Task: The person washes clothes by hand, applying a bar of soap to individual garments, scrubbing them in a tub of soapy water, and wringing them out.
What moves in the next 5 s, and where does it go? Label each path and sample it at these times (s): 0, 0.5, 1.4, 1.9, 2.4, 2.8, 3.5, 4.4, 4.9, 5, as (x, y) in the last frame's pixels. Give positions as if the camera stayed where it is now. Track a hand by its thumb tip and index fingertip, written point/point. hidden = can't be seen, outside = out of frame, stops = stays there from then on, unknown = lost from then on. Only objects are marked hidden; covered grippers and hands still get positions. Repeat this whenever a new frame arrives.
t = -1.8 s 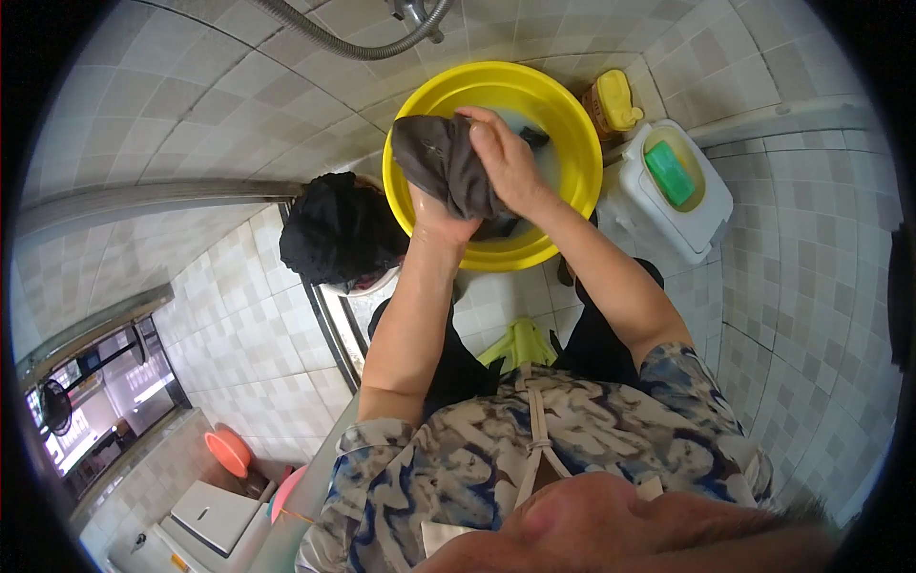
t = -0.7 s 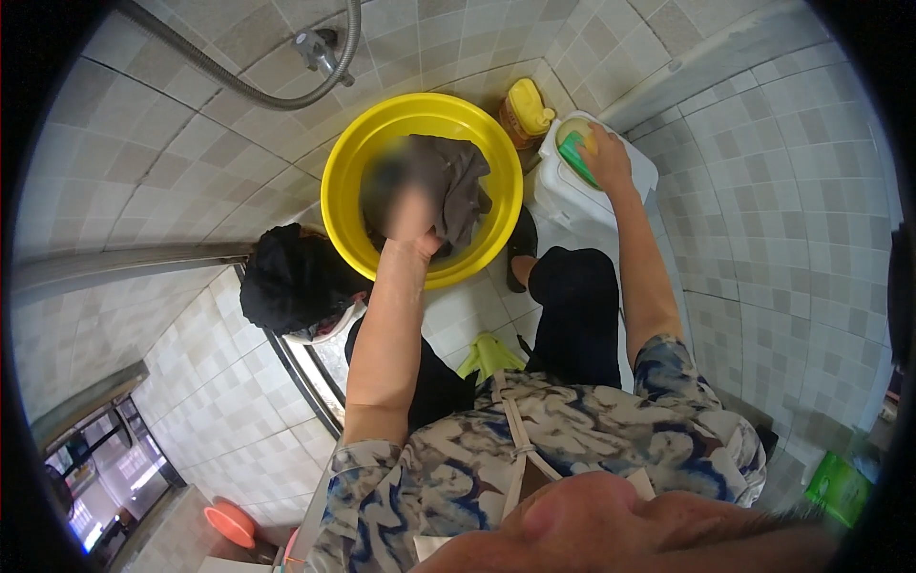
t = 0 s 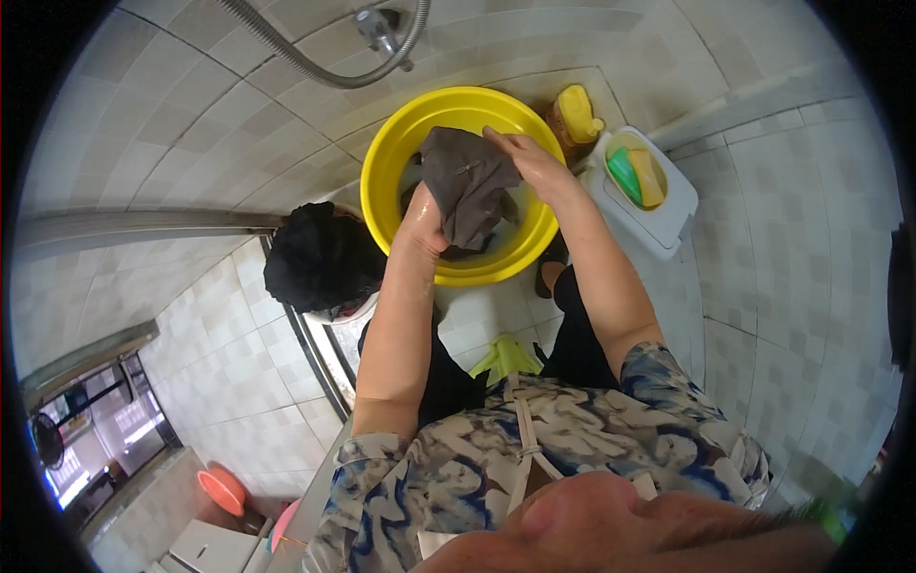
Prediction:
dark gray-brown garment: (465, 179) (451, 162) (492, 191) (443, 150) (426, 194) (483, 151) (431, 151) (484, 189) (510, 134) (509, 139)
left hand: (459, 153)/(483, 157) (417, 142)/(449, 141) (463, 148)/(481, 149) (419, 145)/(449, 152) (384, 168)/(402, 173) (449, 127)/(465, 126) (415, 167)/(435, 166) (456, 154)/(483, 150) (494, 179)/(483, 128) (483, 166)/(482, 139)
right hand: (484, 135)/(477, 139) (489, 124)/(476, 111) (464, 144)/(476, 148) (450, 147)/(452, 146) (409, 204)/(416, 204) (530, 85)/(508, 103) (413, 194)/(428, 196) (471, 112)/(473, 130) (528, 84)/(523, 93) (531, 83)/(526, 91)

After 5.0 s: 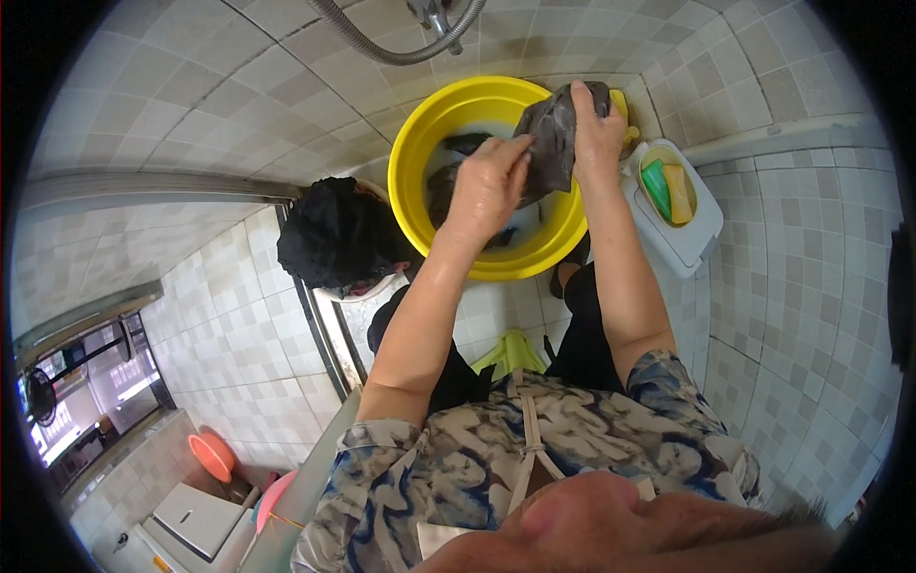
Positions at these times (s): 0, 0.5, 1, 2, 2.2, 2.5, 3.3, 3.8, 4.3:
dark gray-brown garment: (551, 138) (446, 194) (505, 147) (464, 169) (474, 158) (507, 175) (518, 165) (467, 179) (480, 166)
left hand: (522, 162)/(524, 134) (437, 139)/(453, 148) (496, 150)/(504, 146) (438, 130)/(466, 138) (461, 132)/(491, 139) (487, 146)/(507, 143) (459, 155)/(457, 138) (482, 155)/(483, 135) (407, 126)/(442, 115)
right hand: (580, 84)/(573, 91) (445, 217)/(458, 198) (481, 164)/(495, 160) (468, 181)/(481, 178) (469, 174)/(481, 168) (506, 135)/(511, 145) (565, 118)/(539, 131) (501, 144)/(489, 105) (576, 96)/(556, 87)

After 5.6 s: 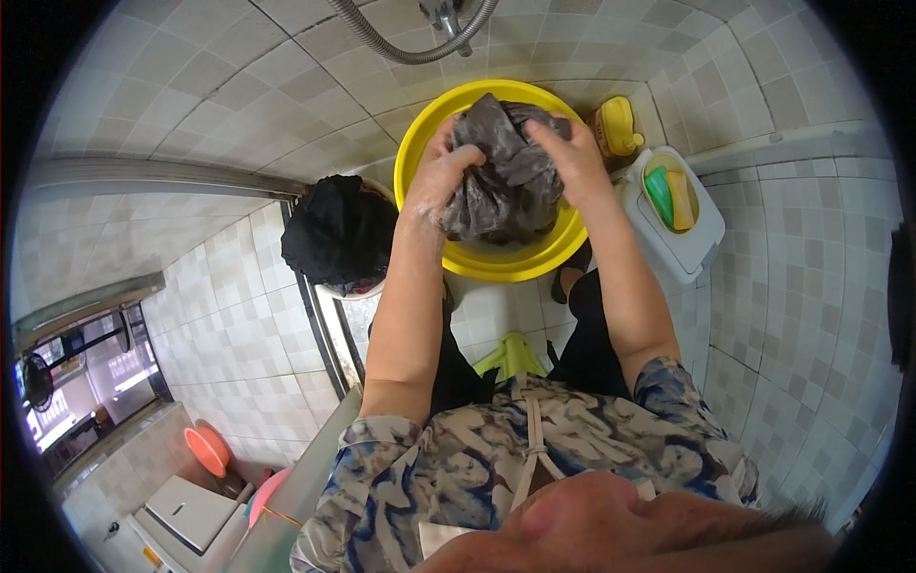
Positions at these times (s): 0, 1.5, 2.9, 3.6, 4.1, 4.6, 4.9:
dark gray-brown garment: (504, 172) (560, 193) (540, 198) (471, 226) (463, 238) (519, 197) (542, 213)
left hand: (486, 148)/(491, 120) (526, 134)/(545, 145) (511, 130)/(537, 134) (446, 171)/(466, 168) (470, 177)/(496, 177) (496, 143)/(524, 145) (552, 177)/(553, 166)
right hand: (528, 124)/(521, 117) (543, 141)/(554, 134) (544, 186)/(542, 173) (454, 155)/(470, 158) (475, 155)/(489, 159) (535, 132)/(530, 135) (556, 138)/(546, 140)

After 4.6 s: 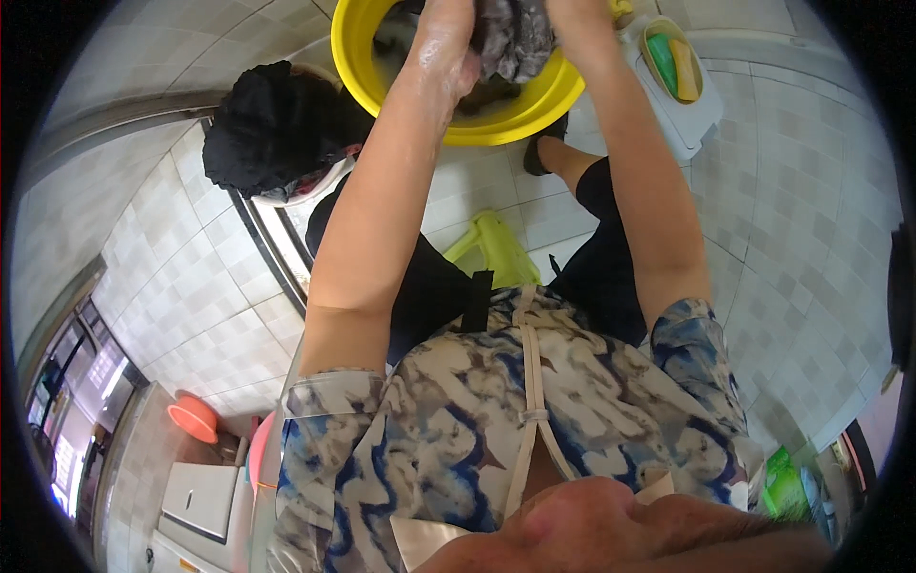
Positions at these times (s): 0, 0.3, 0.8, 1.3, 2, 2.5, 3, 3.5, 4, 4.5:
dark gray-brown garment: (508, 37) (544, 57) (497, 31) (501, 44) (520, 20) (464, 20) (410, 14) outside outside (412, 14)
left hand: outside (563, 6)/outside outside outside outside/(517, 9) outside (405, 4)/outside outside outside outside
right hand: outside outside (537, 66)/(537, 45) (509, 49)/(502, 28) outside (448, 41)/(451, 4) (388, 56)/(405, 20) outside outside outside

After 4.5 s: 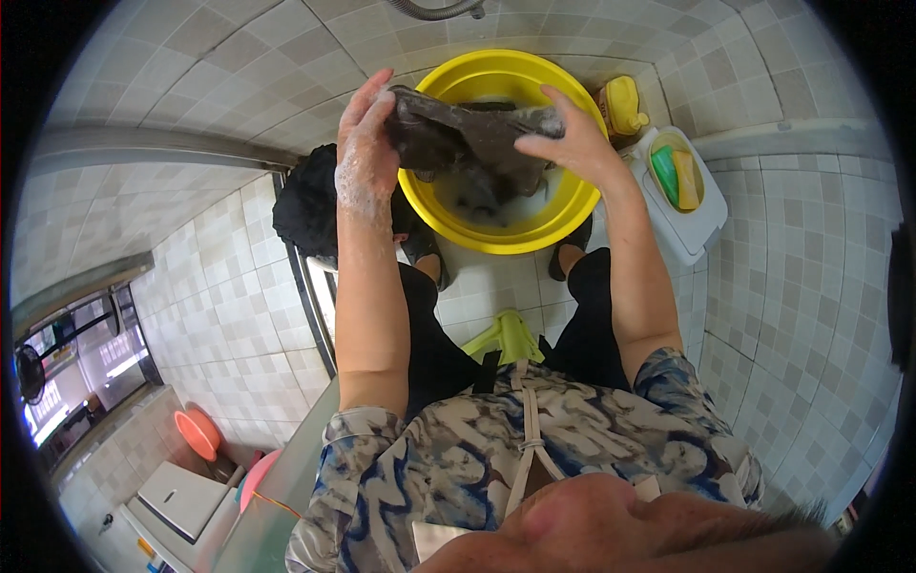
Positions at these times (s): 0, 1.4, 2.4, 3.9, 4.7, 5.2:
dark gray-brown garment: (469, 140) (465, 136) (532, 155) (474, 142) (513, 135) (504, 143)
left hand: (390, 93)/(393, 73) (466, 129)/(487, 121) (541, 147)/(531, 140) (463, 139)/(497, 141) (462, 99)/(450, 98) (510, 142)/(533, 141)
right hand: (529, 130)/(545, 95) (451, 167)/(461, 157) (557, 81)/(536, 91) (440, 188)/(453, 151) (541, 97)/(540, 90) (489, 149)/(508, 150)

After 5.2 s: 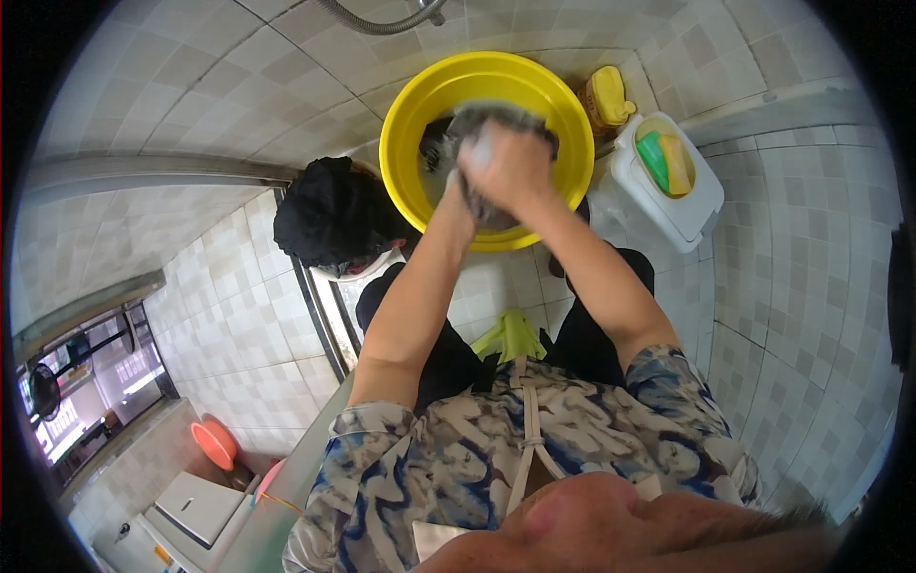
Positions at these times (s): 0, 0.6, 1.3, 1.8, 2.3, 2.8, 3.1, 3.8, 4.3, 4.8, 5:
dark gray-brown garment: (491, 143) (489, 156) (488, 155) (520, 174) (522, 159) (518, 191) (480, 173) (488, 173) (490, 137) (486, 180) (515, 174)
left hand: (497, 141)/(520, 138) (470, 145)/(483, 141) (474, 174)/(444, 176) (478, 159)/(474, 167) (488, 153)/(491, 158) (486, 167)/(481, 186) (458, 173)/(474, 164) (447, 152)/(440, 138) (453, 122)/(457, 91) (454, 145)/(461, 145) (461, 134)/(481, 129)
right hand: (476, 149)/(495, 149) (504, 113)/(514, 115) (491, 207)/(485, 180) (494, 141)/(499, 142) (507, 127)/(518, 132) (511, 166)/(520, 159) (468, 189)/(470, 185) (526, 169)/(529, 158) (498, 126)/(496, 94) (478, 171)/(443, 157) (454, 213)/(433, 194)

